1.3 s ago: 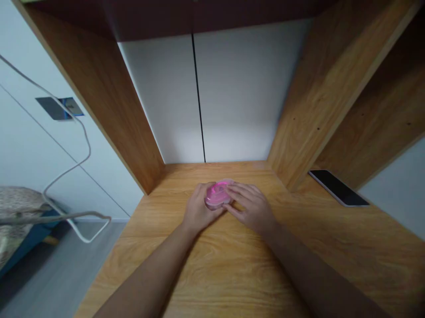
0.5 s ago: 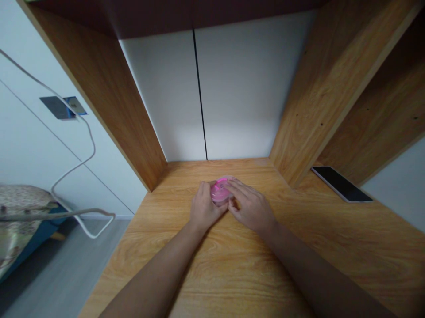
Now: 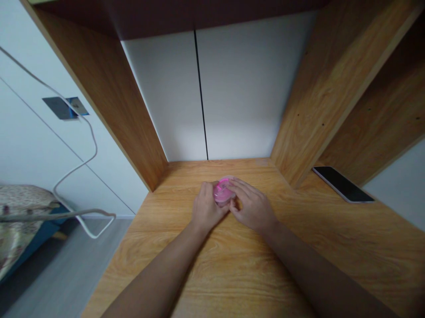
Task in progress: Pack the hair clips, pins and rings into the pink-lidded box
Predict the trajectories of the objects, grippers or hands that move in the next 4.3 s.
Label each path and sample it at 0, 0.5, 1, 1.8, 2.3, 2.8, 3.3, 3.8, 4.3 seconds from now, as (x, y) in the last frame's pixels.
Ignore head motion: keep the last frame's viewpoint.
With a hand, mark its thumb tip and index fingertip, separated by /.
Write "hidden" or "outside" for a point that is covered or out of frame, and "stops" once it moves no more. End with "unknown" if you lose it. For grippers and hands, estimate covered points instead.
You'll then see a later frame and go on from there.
left hand: (232, 200)/(219, 184) (234, 204)/(223, 185) (233, 204)/(223, 186) (227, 199)/(216, 181) (228, 202)/(216, 183) (227, 201)/(217, 183) (226, 206)/(216, 178) (226, 206)/(206, 172) (224, 204)/(208, 173)
right hand: (237, 200)/(226, 185) (238, 200)/(228, 185) (237, 203)/(227, 184) (229, 195)/(231, 186) (231, 193)/(233, 194) (231, 194)/(233, 197) (231, 192)/(240, 195) (241, 189)/(250, 167) (234, 196)/(239, 172)

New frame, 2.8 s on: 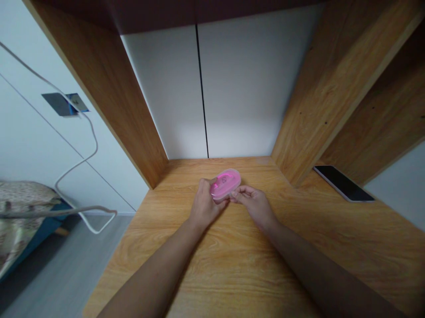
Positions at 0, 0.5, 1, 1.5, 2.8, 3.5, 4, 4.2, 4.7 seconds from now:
pink oval insert tray: (225, 184) (227, 184) (228, 188) (228, 186) (229, 187) (230, 186) (229, 185) (227, 185) (250, 176)
left hand: (227, 199)/(217, 181) (226, 204)/(217, 176) (227, 204)/(206, 170) (225, 202)/(209, 171) (225, 203)/(213, 175) (226, 203)/(213, 173) (225, 202)/(212, 173) (225, 202)/(215, 174) (225, 202)/(216, 175)
right hand: (232, 192)/(234, 195) (232, 190)/(241, 193) (242, 187)/(252, 165) (234, 194)/(240, 170) (232, 196)/(236, 175) (232, 196)/(237, 177) (239, 188)/(239, 174) (241, 185)/(235, 180) (264, 176)/(261, 171)

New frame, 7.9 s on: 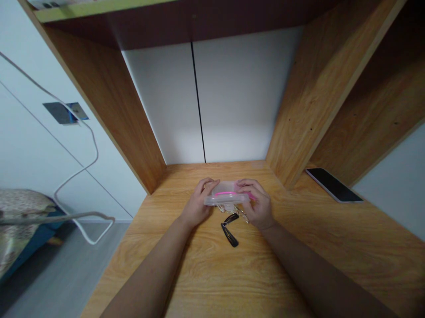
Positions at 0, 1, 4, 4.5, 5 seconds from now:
clear plastic box with hinged lid and pink handle: (226, 193) (212, 181) (232, 187) (222, 183) (215, 181)
pink oval insert tray: (251, 196) (241, 185) hidden hidden (250, 178)
left hand: (210, 199)/(219, 182) (207, 189)/(204, 185) (219, 202)/(231, 194) (210, 193)/(208, 174) (211, 193)/(199, 173)
right hand: (242, 198)/(238, 193) (244, 191)/(247, 181) unknown

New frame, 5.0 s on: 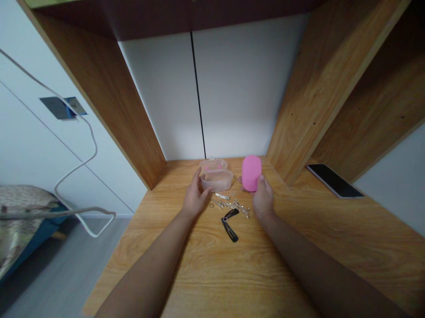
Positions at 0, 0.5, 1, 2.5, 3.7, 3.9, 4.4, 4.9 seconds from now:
pink oval insert tray: (251, 173) (241, 175) (221, 193) (181, 182) (174, 190) stops
left hand: (212, 188)/(199, 168) (209, 184)/(200, 169) (221, 200)/(222, 184) (186, 186)/(175, 183) (202, 184)/(207, 168) (202, 186)/(208, 171) (213, 194)/(218, 183) (222, 208)/(225, 199)
right hand: (262, 176)/(250, 177) (251, 176)/(246, 179) (225, 199)/(221, 196) (238, 191)/(234, 190) (238, 192)/(230, 191) (238, 192)/(230, 190) (226, 199)/(227, 198) (226, 197)/(225, 199)

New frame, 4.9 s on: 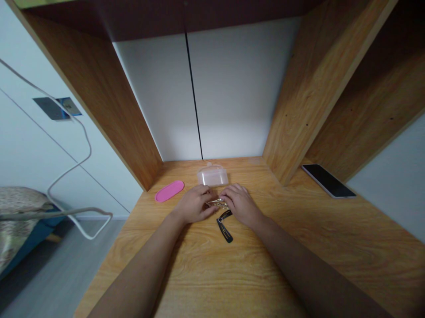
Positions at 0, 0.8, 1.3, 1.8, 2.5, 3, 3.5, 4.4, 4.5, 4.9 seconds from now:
gold pearl hair pin: (214, 201) (205, 187) (206, 184) (211, 187) (220, 189) (219, 190) (220, 191) (210, 183) (205, 180) (199, 177)
gold pearl hair clip: hidden (213, 207) (213, 206) (219, 193) (224, 189) (223, 190) (224, 190) (213, 183) (208, 180) (202, 177)
left hand: (217, 208)/(220, 200) (201, 189)/(200, 197) (205, 189)/(208, 188) (211, 193)/(215, 192) (223, 196)/(222, 193) (226, 200)/(224, 202) (225, 201)/(225, 200) (213, 190)/(213, 196) (208, 186)/(208, 190) (203, 183)/(205, 184)
right hand: (221, 197)/(220, 199) (219, 208)/(217, 206) (217, 207)/(215, 205) (222, 194)/(218, 193) (227, 189)/(229, 179) (226, 192)/(226, 181) (224, 194)/(224, 183) (228, 191)/(225, 178) (229, 190)/(226, 177) (226, 192)/(227, 175)

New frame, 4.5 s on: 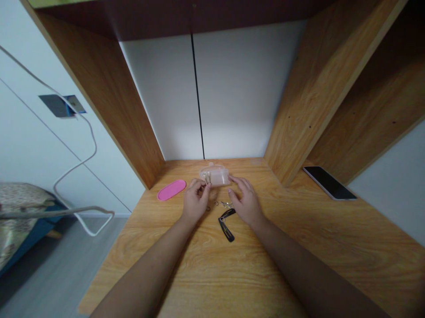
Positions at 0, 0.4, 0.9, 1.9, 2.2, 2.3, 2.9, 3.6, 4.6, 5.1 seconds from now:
gold beaded hair pin: hidden hidden hidden hidden hidden hidden hidden hidden (229, 202) (222, 192)
left hand: (210, 185)/(210, 189) (205, 183)/(207, 183) (210, 186)/(210, 190) (202, 182)/(202, 181) (201, 182)/(201, 180) (201, 182)/(202, 180) (204, 186)/(207, 178) (206, 187)/(200, 171) (210, 190)/(203, 175) (217, 194)/(218, 184)
right hand: (231, 190)/(228, 176) (227, 192)/(229, 175) (227, 192)/(231, 171) (232, 194)/(226, 182) (231, 194)/(225, 182) (230, 193)/(224, 183) (231, 192)/(225, 180) (233, 192)/(228, 176) (221, 201)/(220, 202) (227, 192)/(225, 191)

